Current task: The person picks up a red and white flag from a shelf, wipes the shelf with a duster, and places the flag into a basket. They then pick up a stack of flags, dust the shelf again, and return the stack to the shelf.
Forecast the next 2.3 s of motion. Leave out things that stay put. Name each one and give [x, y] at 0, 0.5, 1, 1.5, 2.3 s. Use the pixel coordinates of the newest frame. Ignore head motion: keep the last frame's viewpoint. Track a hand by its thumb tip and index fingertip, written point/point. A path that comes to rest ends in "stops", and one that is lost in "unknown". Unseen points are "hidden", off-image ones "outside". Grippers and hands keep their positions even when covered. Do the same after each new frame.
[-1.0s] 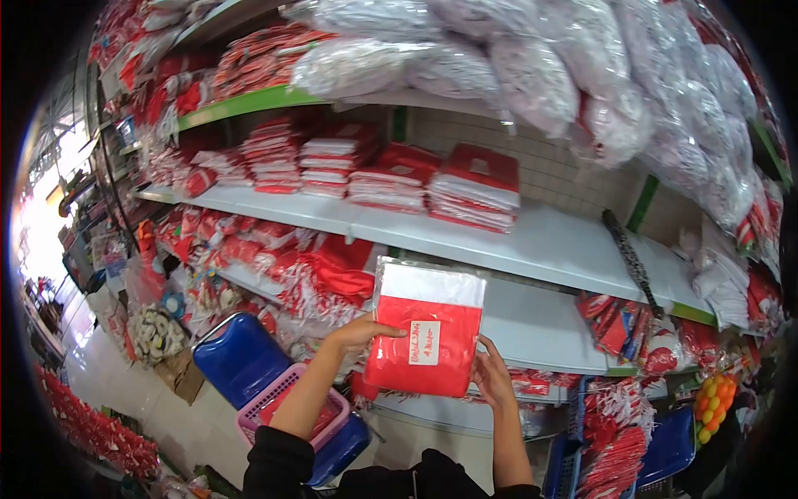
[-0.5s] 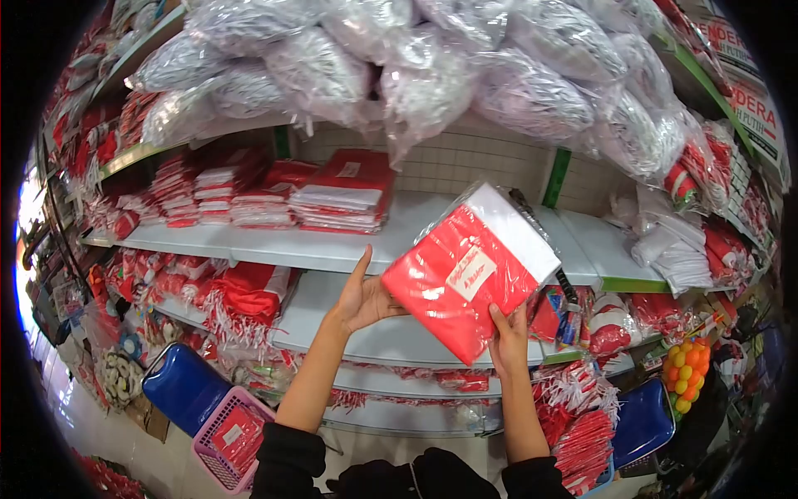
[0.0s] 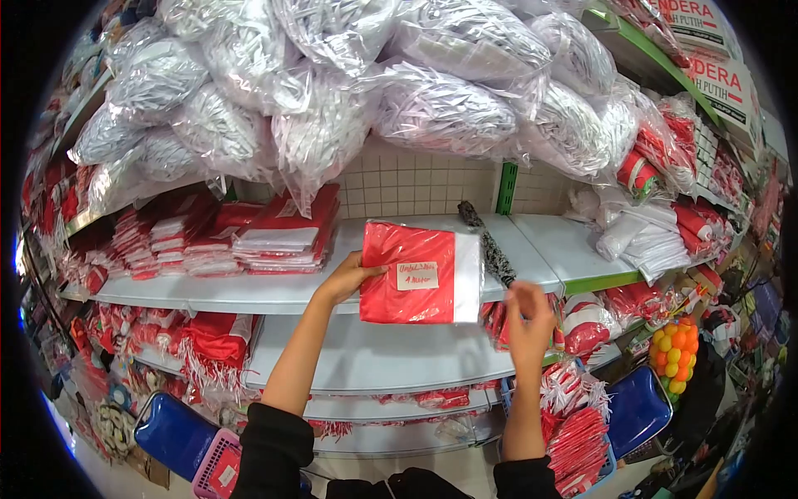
black and gray fuzzy duster: [493, 256] [497, 244] [451, 276] [397, 295] [480, 309]
left hand: [389, 271]/[392, 260] [389, 271]/[390, 255] [387, 271]/[379, 243] [383, 269]/[375, 243] [347, 243]/[372, 245]
right hand: [505, 301]/[512, 287] [511, 292]/[523, 278] [434, 357]/[444, 345] [433, 371]/[442, 358] [452, 384]/[449, 389]

